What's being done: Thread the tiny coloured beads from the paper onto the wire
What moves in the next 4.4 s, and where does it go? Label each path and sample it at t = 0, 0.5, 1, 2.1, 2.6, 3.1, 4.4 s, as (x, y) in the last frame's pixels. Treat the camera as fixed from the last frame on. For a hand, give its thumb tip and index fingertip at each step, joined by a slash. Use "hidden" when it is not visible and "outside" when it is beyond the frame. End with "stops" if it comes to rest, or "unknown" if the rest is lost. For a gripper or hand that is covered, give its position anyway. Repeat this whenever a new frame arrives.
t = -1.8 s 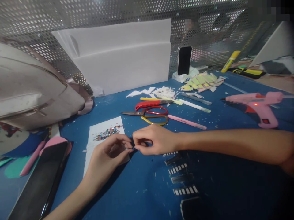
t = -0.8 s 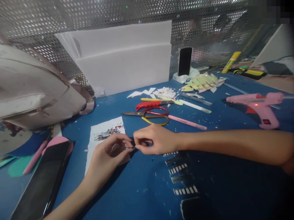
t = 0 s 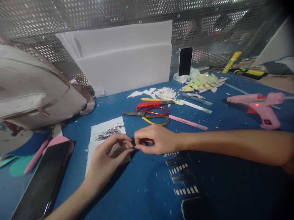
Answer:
thin beading wire: (135, 147) (135, 147) (134, 147) (138, 136) (140, 146) (136, 133) (134, 138)
left hand: (131, 148)/(130, 143) (130, 146)/(129, 141) (131, 147)/(130, 144) (116, 136)/(115, 134) (89, 117)/(80, 112) (100, 131)/(97, 128) (113, 134)/(116, 132)
right hand: (139, 148)/(142, 149) (139, 148)/(143, 149) (138, 148)/(140, 150) (138, 131)/(133, 141) (138, 142)/(139, 151) (139, 132)/(127, 126) (136, 137)/(134, 139)

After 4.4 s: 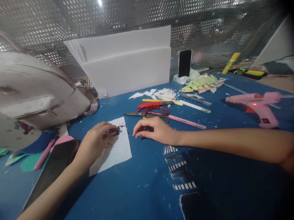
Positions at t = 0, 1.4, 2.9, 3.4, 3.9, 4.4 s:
thin beading wire: (135, 136) (135, 137) (134, 137) (135, 141) stops
left hand: (115, 133)/(118, 131) (113, 132)/(116, 133) (126, 140)/(126, 135) (130, 144)/(128, 137) (131, 144)/(129, 136) (132, 145)/(130, 135)
right hand: (137, 135)/(135, 137) (137, 136)/(135, 138) (137, 136)/(132, 135) (139, 140)/(137, 142) (139, 142)/(139, 144) (140, 142)/(140, 146)

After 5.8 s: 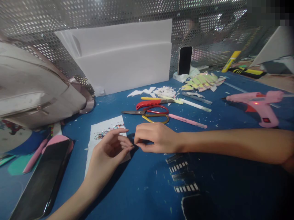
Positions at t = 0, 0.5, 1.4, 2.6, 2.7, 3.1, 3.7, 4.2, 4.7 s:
left hand: (131, 146)/(128, 131) (130, 146)/(127, 132) (132, 147)/(128, 133) (131, 147)/(127, 132) (131, 147)/(127, 132) (131, 148)/(128, 133) (131, 147)/(128, 133) (132, 147)/(127, 133) (135, 150)/(132, 138)

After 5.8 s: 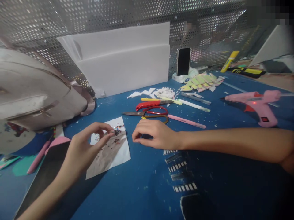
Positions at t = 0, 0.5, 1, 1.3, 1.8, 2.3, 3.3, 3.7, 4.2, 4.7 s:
left hand: (115, 135)/(113, 135) (118, 143)/(118, 146) (132, 147)/(131, 147) stops
right hand: (136, 141)/(135, 142) (136, 141)/(136, 143) (138, 142)/(139, 141) (139, 144)/(141, 145) stops

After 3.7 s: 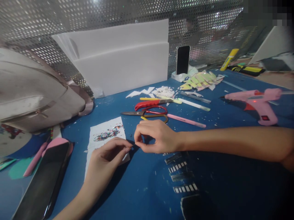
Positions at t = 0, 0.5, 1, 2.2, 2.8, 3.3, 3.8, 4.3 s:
thin beading wire: (135, 144) (135, 144) (135, 144) (133, 150) (136, 142) (137, 141) (153, 164) (139, 164)
left hand: (128, 148)/(131, 149) (128, 148)/(131, 149) (129, 148)/(132, 149) (130, 151)/(130, 151) (139, 180)/(148, 192) (152, 197)/(158, 215) (142, 176)/(149, 188) (131, 164)/(138, 170)
right hand: (139, 143)/(140, 144) (139, 143)/(140, 145) (139, 143)/(139, 144) (136, 150)/(135, 149) (137, 133)/(137, 134) (138, 128)/(137, 128) (146, 125)/(138, 127) (142, 167)/(139, 160)

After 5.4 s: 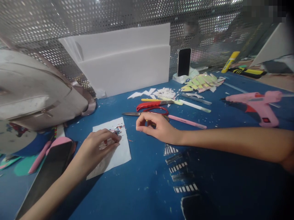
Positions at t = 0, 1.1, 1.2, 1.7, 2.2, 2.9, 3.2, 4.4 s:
thin beading wire: (136, 131) (135, 131) (135, 131) (135, 132) (135, 132) (136, 147) (136, 148) (136, 151)
left hand: (118, 143)/(119, 142) (116, 142)/(117, 143) (116, 142)/(117, 143) (115, 142)/(116, 144) (113, 138)/(113, 139) (131, 149)/(128, 147) (130, 150)/(127, 148) (134, 152)/(130, 149)
right hand: (137, 128)/(139, 130) (137, 129)/(138, 131) (136, 130)/(138, 131) (136, 130)/(138, 131) (137, 130)/(138, 131) (139, 147)/(140, 148) (139, 148)/(141, 149) (138, 150)/(140, 151)

